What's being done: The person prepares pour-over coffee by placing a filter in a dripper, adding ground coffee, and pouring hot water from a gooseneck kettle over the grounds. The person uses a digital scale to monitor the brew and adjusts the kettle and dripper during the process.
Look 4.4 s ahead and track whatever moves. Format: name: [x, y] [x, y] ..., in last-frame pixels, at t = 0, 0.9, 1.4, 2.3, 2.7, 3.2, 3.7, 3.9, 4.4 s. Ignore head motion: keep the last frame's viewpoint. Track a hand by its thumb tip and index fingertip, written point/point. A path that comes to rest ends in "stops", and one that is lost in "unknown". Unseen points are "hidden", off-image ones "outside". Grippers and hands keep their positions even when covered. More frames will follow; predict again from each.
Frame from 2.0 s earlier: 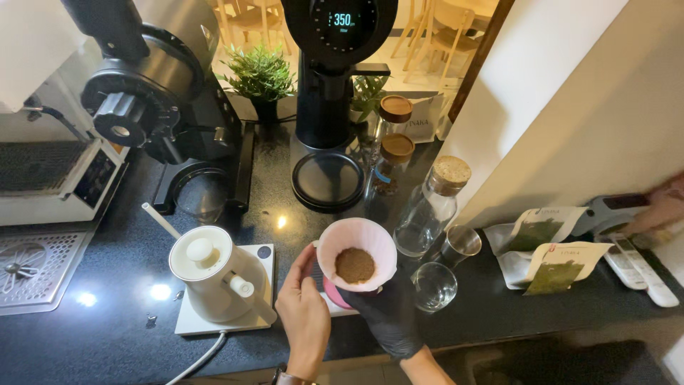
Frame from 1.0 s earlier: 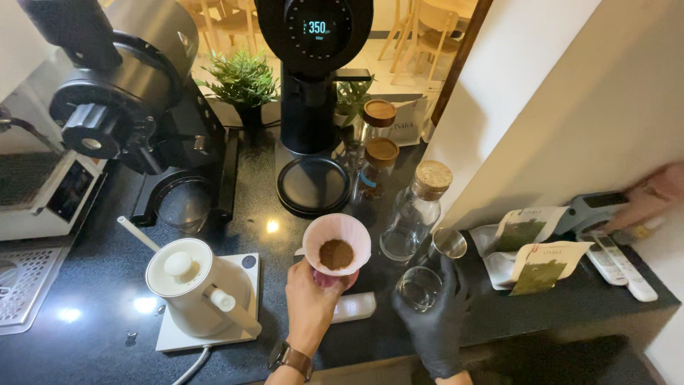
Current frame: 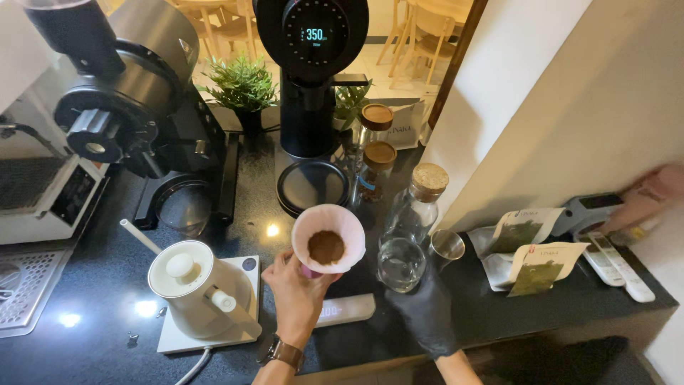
pink pour-over dripper with paper filter and coffee grounds: [327, 243] [300, 240] [308, 205] [332, 238] [339, 236] [336, 239] stops
small clear glass server: [401, 265] [374, 248] [341, 272] [340, 282] [345, 280] [341, 281] [335, 287] stops
left hand: [338, 275]/[315, 254] [312, 269]/[291, 256] [320, 240]/[301, 218] [338, 270]/[325, 244] [343, 270]/[330, 247] [339, 269]/[326, 249] [319, 291]/[298, 265] [310, 327]/[301, 318] [318, 342]/[297, 311]
right hand: [386, 290]/[408, 255] [360, 269]/[377, 240] [335, 293]/[345, 260] [331, 286]/[341, 259] [334, 286]/[346, 257] [340, 286]/[347, 264] [376, 292]/[378, 278] [383, 311]/[381, 301] [378, 322]/[372, 307]

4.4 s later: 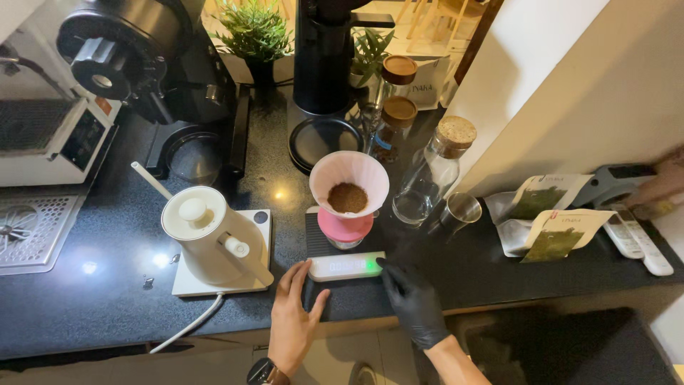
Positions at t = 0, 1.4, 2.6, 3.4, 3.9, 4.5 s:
left hand: [326, 291]/[306, 262] [342, 321]/[314, 266] stops
right hand: [386, 276]/[381, 261] [370, 301]/[387, 263] stops

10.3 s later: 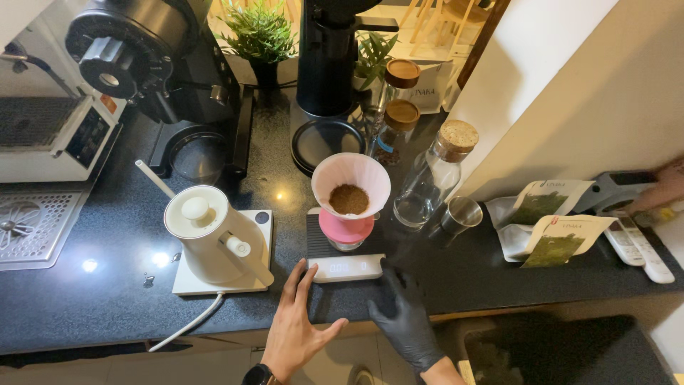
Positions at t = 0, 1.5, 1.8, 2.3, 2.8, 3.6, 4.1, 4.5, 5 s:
left hand: [342, 322]/[312, 264] [287, 334]/[288, 314] [297, 332]/[294, 315] [300, 324]/[284, 299] [307, 320]/[285, 297] [309, 328]/[288, 305] [222, 246]/[211, 232] [203, 198]/[192, 190] [210, 207]/[200, 195]
right hand: [371, 304]/[386, 263] [247, 266]/[249, 251] [254, 268]/[253, 251] [334, 318]/[315, 305] [337, 320]/[318, 306] [339, 319]/[327, 309] [301, 270]/[292, 253] [279, 234]/[268, 213] [276, 242]/[265, 218]

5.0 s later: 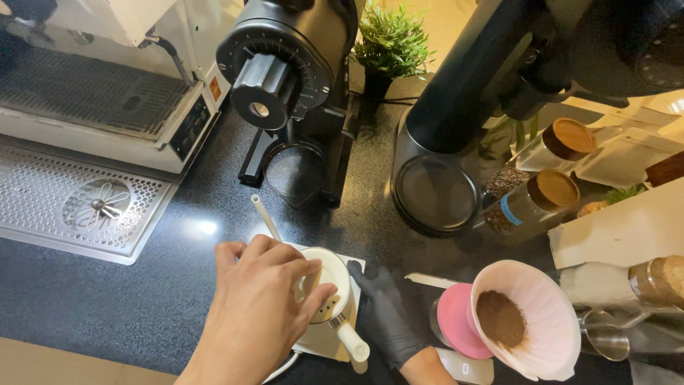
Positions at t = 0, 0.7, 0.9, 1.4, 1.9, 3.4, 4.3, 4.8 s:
left hand: [329, 293]/[315, 268] [333, 294]/[319, 269] [332, 292]/[318, 268] [331, 294]/[315, 269] [330, 296]/[315, 270] [327, 294]/[323, 274] [327, 298]/[325, 285] [325, 295]/[323, 282]
right hand: [357, 303]/[350, 269] [350, 268]/[363, 265] [347, 263]/[360, 263] [363, 248]/[367, 259] [353, 254]/[361, 252] [360, 338]/[339, 337] [366, 342]/[337, 335] [360, 341]/[337, 334]

